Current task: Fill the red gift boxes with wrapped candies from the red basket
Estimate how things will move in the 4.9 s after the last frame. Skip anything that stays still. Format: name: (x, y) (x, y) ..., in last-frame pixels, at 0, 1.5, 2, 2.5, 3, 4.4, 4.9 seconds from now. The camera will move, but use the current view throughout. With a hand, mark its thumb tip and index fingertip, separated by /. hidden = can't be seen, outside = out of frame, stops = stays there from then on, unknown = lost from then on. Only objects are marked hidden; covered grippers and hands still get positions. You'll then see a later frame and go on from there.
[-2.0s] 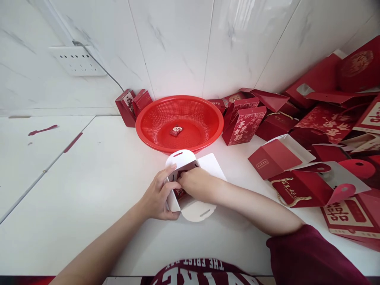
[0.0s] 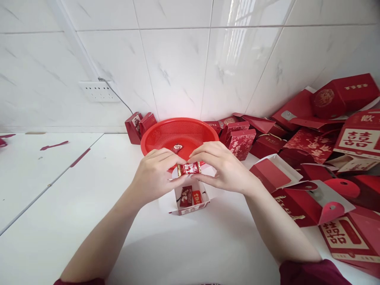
red candy with gold ends: (189, 169) (189, 176) (188, 175) (195, 163) (193, 163) (207, 163) (204, 165)
left hand: (188, 171)/(185, 167) (180, 177)/(177, 179) (179, 176)/(175, 179) (183, 169)/(185, 155) (182, 163)/(181, 171) (191, 215)/(190, 216) (190, 217)/(189, 215)
right hand: (194, 175)/(190, 165) (190, 179)/(190, 176) (190, 179)/(190, 176) (195, 168)/(194, 162) (192, 169)/(192, 163) (204, 170)/(204, 160) (201, 170)/(201, 164)

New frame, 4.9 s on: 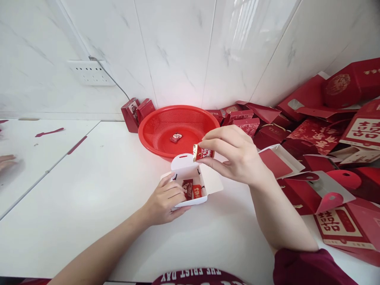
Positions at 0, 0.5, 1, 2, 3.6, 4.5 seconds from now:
red candy with gold ends: (204, 152) (205, 157) (205, 158) (200, 163) (201, 144) (218, 153)
left hand: (187, 205)/(187, 203) (187, 205)/(186, 203) (187, 206)/(187, 203) (189, 208)/(186, 202) (186, 205)/(174, 164) (183, 209)/(165, 169)
right hand: (200, 158)/(200, 151) (200, 161)/(200, 159) (202, 163)/(199, 161) (196, 169)/(194, 165) (202, 154)/(189, 134) (208, 163)/(214, 154)

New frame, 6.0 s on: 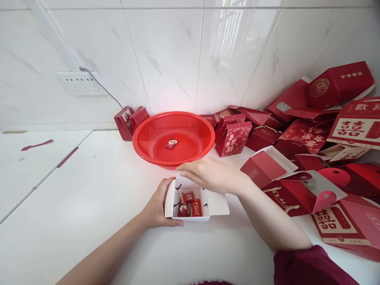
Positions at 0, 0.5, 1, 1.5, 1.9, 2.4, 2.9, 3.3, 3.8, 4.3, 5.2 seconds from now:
open gift box with white interior: (191, 200) (187, 202) (187, 200) (188, 190) (191, 194) stops
dark red candy with white label: (184, 209) (184, 209) (187, 197) (191, 182) (197, 170) (196, 151) (193, 161) (180, 156) (180, 159) (180, 164) (192, 145)
left hand: (183, 225)/(177, 179) (181, 220)/(169, 178) (184, 224)/(173, 177) (184, 213)/(172, 172) (147, 206)/(166, 172) (190, 157)/(191, 157) (183, 154)/(182, 158) (189, 165)/(191, 153) (187, 164)/(185, 154) (185, 165)/(186, 159) (187, 153)/(190, 154)

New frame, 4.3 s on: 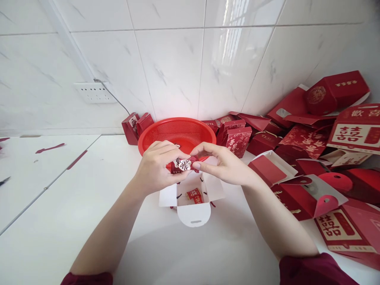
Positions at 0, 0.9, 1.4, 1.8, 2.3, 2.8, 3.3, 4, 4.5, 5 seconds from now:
dark red candy with white label: (183, 165) (193, 147) (190, 156) (193, 147) (192, 157) (191, 158) (190, 157) (199, 171) (184, 196) (185, 195)
left hand: (187, 167)/(188, 161) (189, 156)/(191, 156) (187, 159)/(188, 164) (189, 155)/(189, 153) (187, 157)/(187, 162) (189, 160)/(189, 164) (190, 157)/(190, 163) (184, 160)/(186, 161) (185, 166)/(181, 176) (186, 155)/(187, 162)
right hand: (194, 165)/(193, 161) (188, 163)/(187, 161) (189, 165)/(192, 165) (191, 154)/(189, 155) (190, 164)/(190, 166) (191, 166)/(193, 168) (192, 165)/(195, 166) (203, 173)/(199, 170) (197, 191)/(192, 196) unknown

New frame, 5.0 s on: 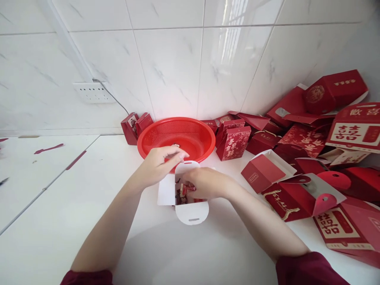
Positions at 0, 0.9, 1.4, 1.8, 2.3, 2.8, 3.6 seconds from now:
left hand: (184, 155)/(186, 161) (191, 160)/(188, 169) (193, 164)/(187, 174) (186, 158)/(189, 164) (186, 155)/(187, 161) (183, 155)/(181, 166) (183, 156)/(181, 168)

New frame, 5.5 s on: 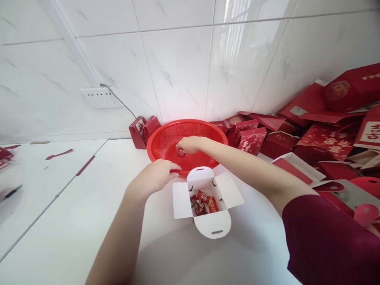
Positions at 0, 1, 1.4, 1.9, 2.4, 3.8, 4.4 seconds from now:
dark red candy with white label: (180, 151) (215, 169) (209, 172) (211, 173) stops
left hand: (183, 175)/(184, 178) (184, 170)/(182, 169) (201, 176)/(204, 152) (208, 182)/(209, 166) (204, 180)/(208, 174) (207, 174)/(205, 171) (203, 173)/(204, 175)
right hand: (184, 155)/(182, 156) (219, 173)/(209, 174) (211, 176)/(205, 178) (216, 176)/(211, 179) (216, 179)/(212, 183) (215, 169)/(207, 178) (217, 176)/(203, 177)

